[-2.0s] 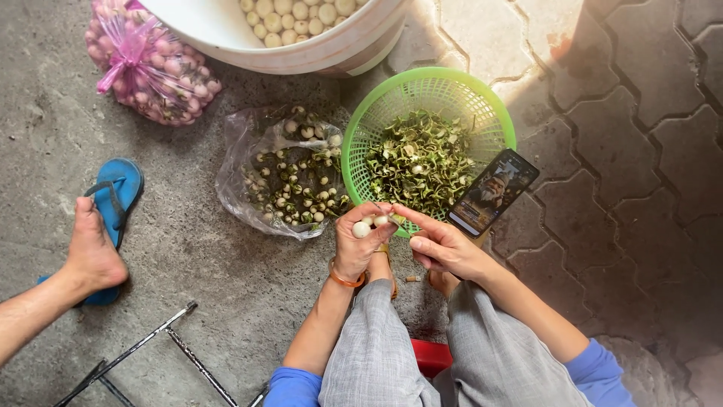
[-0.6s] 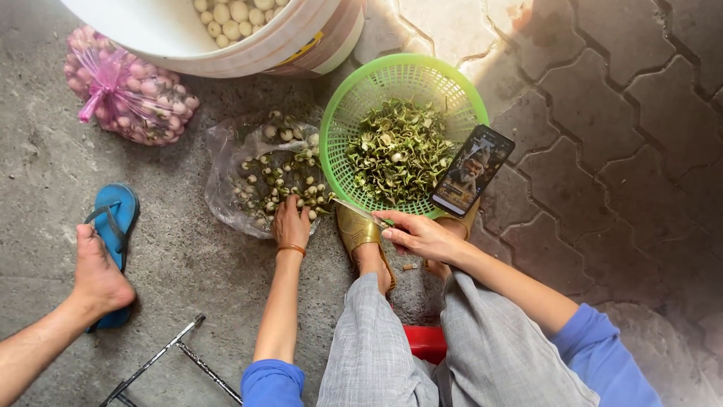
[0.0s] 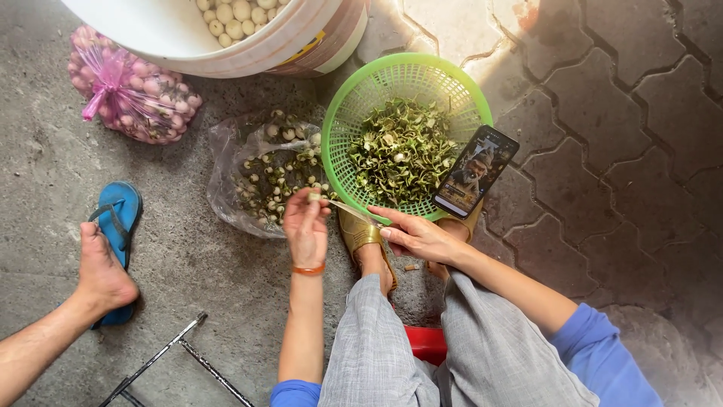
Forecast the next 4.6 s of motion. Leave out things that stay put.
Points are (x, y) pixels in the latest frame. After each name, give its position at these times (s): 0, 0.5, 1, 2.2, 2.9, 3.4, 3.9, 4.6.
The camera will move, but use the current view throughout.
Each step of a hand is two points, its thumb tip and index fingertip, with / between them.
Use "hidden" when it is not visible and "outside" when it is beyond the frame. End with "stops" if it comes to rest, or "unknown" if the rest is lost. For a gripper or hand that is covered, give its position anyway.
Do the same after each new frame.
small kitchen knife: (367, 218) (484, 181) (488, 179) (515, 405) outside (368, 282) (400, 214) (388, 214)
small white eggplant: (313, 198) (362, 193) (368, 183) (278, 323) (344, 303) (390, 289) (382, 197) (374, 209)
left hand: (315, 200)/(308, 189) (357, 199)/(356, 188) (365, 196)/(361, 183) (280, 342)/(257, 317) outside/(320, 387) (373, 292)/(373, 280) (378, 199)/(376, 191) (373, 208)/(374, 200)
right hand: (384, 229)/(368, 208) (488, 198)/(510, 157) (487, 195)/(502, 153) outside/(504, 386) outside (400, 301)/(388, 285) (413, 220)/(389, 194) (399, 216)/(380, 195)

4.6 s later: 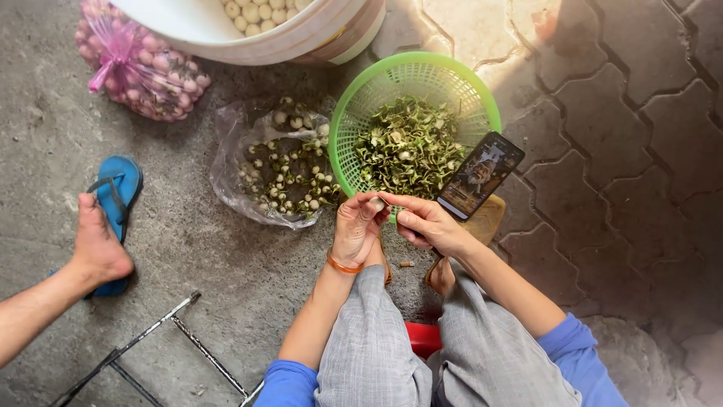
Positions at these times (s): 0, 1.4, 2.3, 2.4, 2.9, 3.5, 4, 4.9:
small kitchen knife: (392, 209) (382, 217) (405, 188) (400, 188) (401, 195) (388, 210) (396, 197) (408, 191)
small white eggplant: hidden (360, 151) (368, 147) (372, 144) (387, 186) (389, 203) (400, 204) (388, 201)
left hand: (378, 202)/(378, 195) (387, 216)/(385, 203) (369, 151)/(368, 149) (368, 146)/(366, 151) (386, 188)/(385, 176) (389, 207)/(391, 198) (405, 211)/(402, 203) (387, 204)/(390, 190)
right hand: (402, 212)/(385, 190) (396, 228)/(383, 201) (414, 202)/(403, 178) (412, 204)/(401, 181) (410, 212)/(400, 182) (403, 224)/(399, 204) (415, 216)/(415, 204) (416, 205)/(408, 172)

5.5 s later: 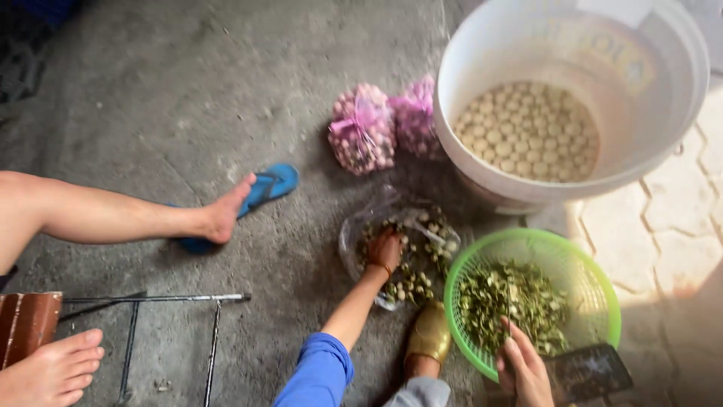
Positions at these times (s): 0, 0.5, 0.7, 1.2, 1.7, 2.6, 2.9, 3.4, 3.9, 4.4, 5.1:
small kitchen knife: (505, 333) (487, 331) (488, 336) (491, 349) (504, 355) (516, 336) (506, 337) (464, 347) (482, 351) (525, 360) (529, 382)
small white eggplant: hidden (427, 267) (484, 316) (492, 337) (500, 343) hidden hidden hidden hidden hidden hidden
small white eggplant: hidden hidden hidden hidden hidden hidden hidden (462, 342) (484, 350) (489, 336) hidden
left hand: (401, 241)/(404, 238) (423, 273)/(426, 261) (475, 317)/(482, 302) (487, 339)/(494, 329) (500, 344)/(507, 335) (417, 270)/(411, 263) (414, 257)/(412, 248) (463, 351)/(465, 333) (491, 359)/(491, 350) (484, 332)/(493, 325) (393, 268)/(390, 259)
right hand: (507, 340)/(504, 317) (492, 338)/(488, 315) (494, 353)/(495, 316) (498, 370)/(504, 333) (513, 368)/(510, 344) (517, 356)/(519, 326) (505, 352)/(505, 323) (473, 369)/(471, 331) (495, 380)/(494, 356) (530, 353)/(525, 324) (539, 350)/(567, 322)

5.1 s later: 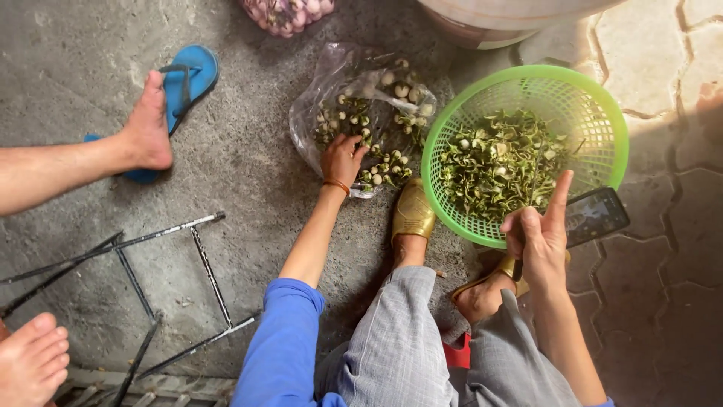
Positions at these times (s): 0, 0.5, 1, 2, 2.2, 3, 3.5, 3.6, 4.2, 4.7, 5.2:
small kitchen knife: (521, 243) (476, 201) (475, 230) (476, 232) (478, 219) (480, 194) (464, 225) (467, 224) (462, 221) (499, 211) (475, 228)
small white eggplant: hidden (386, 155) (466, 216) (461, 208) (451, 216) hidden hidden hidden hidden hidden hidden
small white eggplant: hidden hidden hidden hidden hidden (379, 143) (452, 211) (455, 213) (455, 218) (461, 211) (445, 219)
left hand: (365, 147)/(359, 138) (382, 158)/(379, 151) (462, 225)/(460, 209) (454, 206)/(464, 200) (443, 211)/(454, 207) (386, 145)/(374, 138) (450, 220)/(448, 204) (452, 222)/(451, 206) (453, 219)/(457, 209) (455, 215)/(462, 203) (435, 216)/(445, 205)
right hand: (532, 209)/(566, 172) (482, 212)/(486, 178) (478, 242)/(482, 205) (482, 242)/(479, 204) (487, 229)/(479, 201) (486, 220)/(481, 193) (470, 239)/(471, 202) (474, 238)/(475, 203) (470, 234)/(467, 218) (504, 218)/(486, 200) (479, 235)/(472, 204)

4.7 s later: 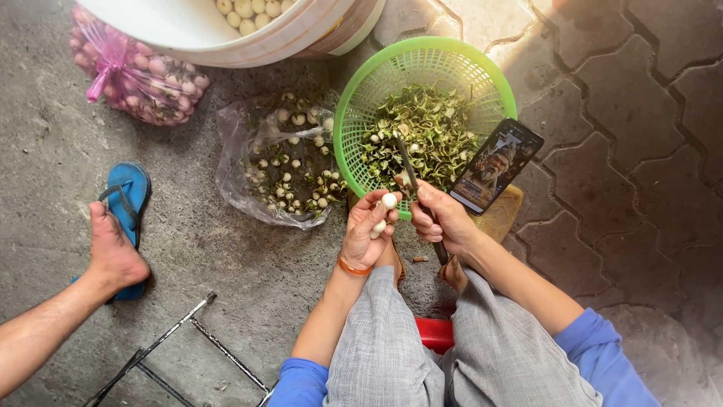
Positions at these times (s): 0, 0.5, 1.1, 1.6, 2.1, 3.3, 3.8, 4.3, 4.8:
small kitchen knife: (415, 187) (400, 212) (416, 199) (376, 219) (378, 222) (407, 218) (409, 179) (476, 174) (419, 208)
small white eggplant: (389, 200) (381, 213) hidden hidden hidden hidden hidden hidden hidden
small white eggplant: hidden hidden hidden (367, 201) (387, 215) (383, 200) (271, 162) hidden hidden
left hand: (384, 207)/(387, 193) (371, 215)/(375, 201) (332, 144)/(322, 139) (365, 205)/(367, 189) (389, 223)/(387, 208) (382, 210)/(384, 187) (274, 169)/(268, 149) (281, 103)/(254, 72) (317, 195)/(309, 186)
right hand: (420, 192)/(401, 182) (406, 216)/(389, 192) (413, 199)/(404, 170) (388, 231)/(373, 193) (396, 234)/(387, 209) (410, 222)/(389, 184) (421, 200)/(399, 175) (471, 174)/(463, 151) (414, 219)/(406, 183)

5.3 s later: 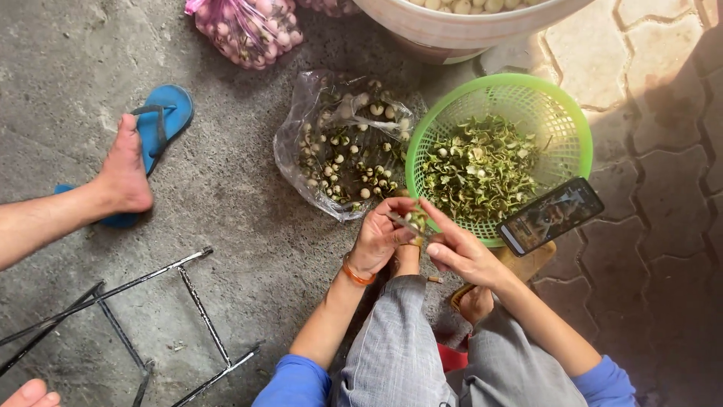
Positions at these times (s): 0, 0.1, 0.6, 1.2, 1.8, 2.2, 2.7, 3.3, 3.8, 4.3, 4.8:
small kitchen knife: (418, 232) (418, 238) (453, 238) (509, 222) (554, 207) (525, 210) (448, 227) (455, 231) (459, 210) (478, 236) (552, 207)
small white eggplant: (412, 218) (415, 226) (440, 240) (387, 211) (358, 194) (374, 210) hidden hidden (431, 234) hidden hidden
small white eggplant: hidden hidden hidden hidden hidden (380, 189) (441, 220) (441, 226) (443, 218) (379, 193) hidden
left hand: (415, 229)/(413, 199) (416, 237)/(414, 211) (439, 244)/(443, 223) (403, 202)/(396, 183) (361, 199)/(356, 190) (376, 191)/(380, 180) (439, 227)/(441, 211) (437, 227)/(441, 218) (439, 216)/(443, 208) (397, 190)/(393, 184) (359, 201)/(354, 193)
right hand: (431, 248)/(422, 202) (428, 252)/(416, 210) (457, 246)/(443, 227) (507, 239)/(512, 208) (564, 220)/(570, 190) (527, 230)/(543, 187) (459, 243)/(454, 206) (457, 232)/(452, 218) (467, 224)/(460, 199) (478, 251)/(479, 218) (562, 220)/(566, 192)

